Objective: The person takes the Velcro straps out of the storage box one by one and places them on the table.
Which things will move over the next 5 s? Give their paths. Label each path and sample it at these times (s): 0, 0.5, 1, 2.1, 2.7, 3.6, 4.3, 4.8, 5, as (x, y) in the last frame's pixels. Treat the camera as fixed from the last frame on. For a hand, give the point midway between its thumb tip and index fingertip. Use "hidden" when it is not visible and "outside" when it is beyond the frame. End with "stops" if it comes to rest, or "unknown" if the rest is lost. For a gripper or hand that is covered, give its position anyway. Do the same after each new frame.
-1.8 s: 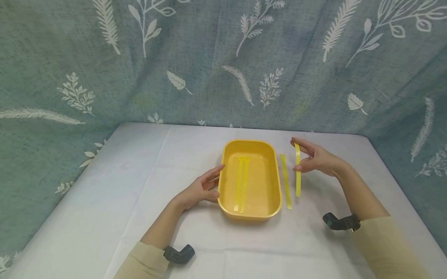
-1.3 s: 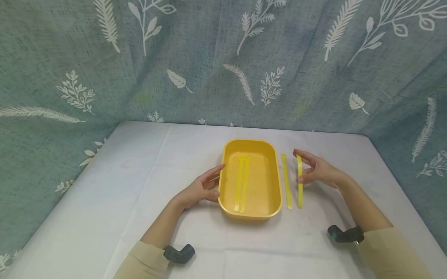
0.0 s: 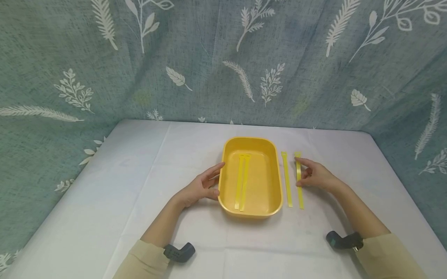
right hand: (286, 170) (288, 172) (287, 173) (278, 158) (263, 150) (232, 146) (233, 156) (231, 161) (229, 160)

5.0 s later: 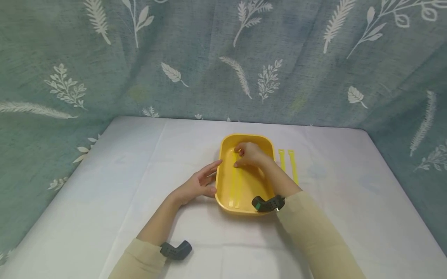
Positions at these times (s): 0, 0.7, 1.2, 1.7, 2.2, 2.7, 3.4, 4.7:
yellow Velcro strap: (233, 178) (232, 178) (231, 176) (226, 171) (232, 167) (235, 162) (235, 154) (268, 146)
right hand: (226, 158) (224, 159) (222, 159) (220, 153) (219, 144) (220, 139) (228, 137) (261, 129)

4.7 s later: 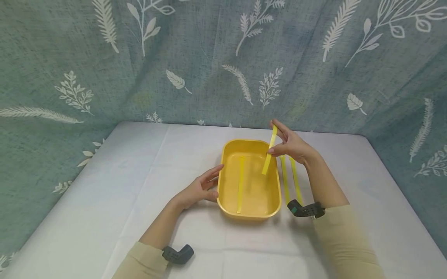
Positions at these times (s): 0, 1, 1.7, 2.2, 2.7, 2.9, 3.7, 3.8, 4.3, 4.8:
yellow Velcro strap: (270, 150) (307, 172) (310, 183) stops
right hand: (263, 134) (296, 156) (297, 169) (296, 173) (296, 173) (296, 174) (295, 177) (295, 175) (289, 166) (274, 158)

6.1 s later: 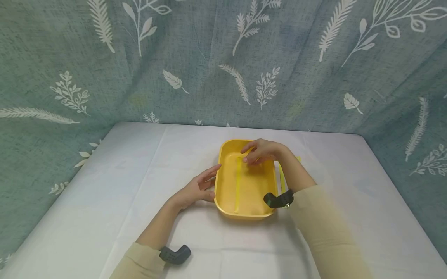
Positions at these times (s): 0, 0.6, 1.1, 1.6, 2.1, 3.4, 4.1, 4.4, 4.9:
yellow Velcro strap: (238, 184) (238, 184) (236, 184) (236, 184) (232, 180) (233, 167) (240, 159) (250, 156) (271, 155)
right hand: (234, 156) (228, 163) (223, 164) (223, 167) (219, 163) (222, 145) (229, 140) (239, 137) (259, 137)

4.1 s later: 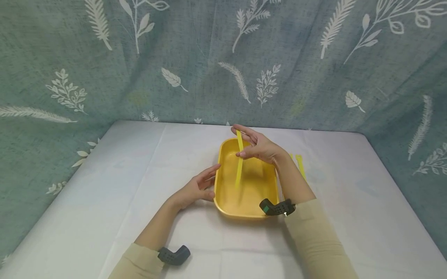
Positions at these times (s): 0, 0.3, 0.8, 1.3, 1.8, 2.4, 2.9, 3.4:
yellow Velcro strap: (240, 159) (250, 156) (271, 155) (295, 160) (312, 170) (324, 185) (318, 185) (318, 184)
right hand: (229, 140) (239, 136) (259, 136) (283, 140) (298, 151) (307, 166) (304, 169) (305, 169)

